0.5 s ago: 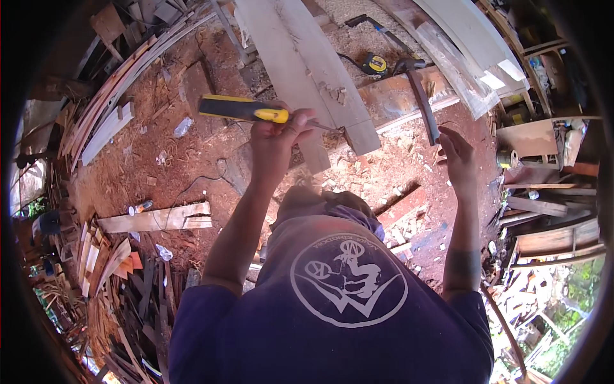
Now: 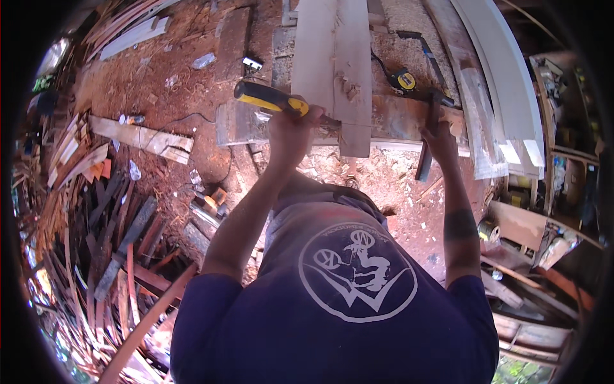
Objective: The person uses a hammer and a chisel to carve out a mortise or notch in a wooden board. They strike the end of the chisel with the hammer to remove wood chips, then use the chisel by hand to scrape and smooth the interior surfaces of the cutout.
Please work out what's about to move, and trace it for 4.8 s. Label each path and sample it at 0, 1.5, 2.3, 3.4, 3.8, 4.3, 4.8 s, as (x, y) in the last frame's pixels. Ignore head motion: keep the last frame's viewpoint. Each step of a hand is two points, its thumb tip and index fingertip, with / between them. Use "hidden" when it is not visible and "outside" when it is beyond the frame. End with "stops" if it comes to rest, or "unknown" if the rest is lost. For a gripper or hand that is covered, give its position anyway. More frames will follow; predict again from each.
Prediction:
chisel with yellow and black handle: (286, 104) (302, 100) (323, 92) (329, 84) (324, 86) (317, 94) (322, 92)
claw hammer with wooden handle: (430, 132) (305, 106) (347, 95) (362, 108) (351, 107) (357, 55) (409, 84)
left hand: (316, 111)/(310, 110) (326, 110)/(315, 105) (338, 112)/(329, 99) (336, 111)/(330, 99) (336, 115)/(330, 101) (328, 115)/(322, 104) (333, 117)/(325, 106)
right hand: (421, 129)/(439, 122) (337, 128)/(322, 99) (394, 122)/(369, 74) (394, 143)/(377, 88) (397, 134)/(381, 77) (406, 135)/(370, 46) (432, 155)/(454, 48)

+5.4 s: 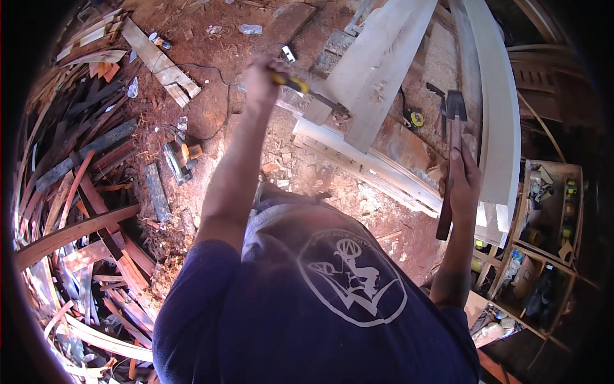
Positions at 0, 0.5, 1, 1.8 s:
chisel with yellow and black handle: (303, 88) (267, 132) (406, 190) (425, 199)
claw hammer with wooden handle: (453, 154) (439, 174) (436, 162) (436, 162)
left hand: (273, 56)/(268, 58) (282, 98)/(273, 107) (357, 146)/(356, 138) (304, 152)/(301, 148)
right hand: (454, 150)/(453, 135) (435, 165)/(442, 160) (397, 200)/(402, 204) (413, 210)/(416, 215)

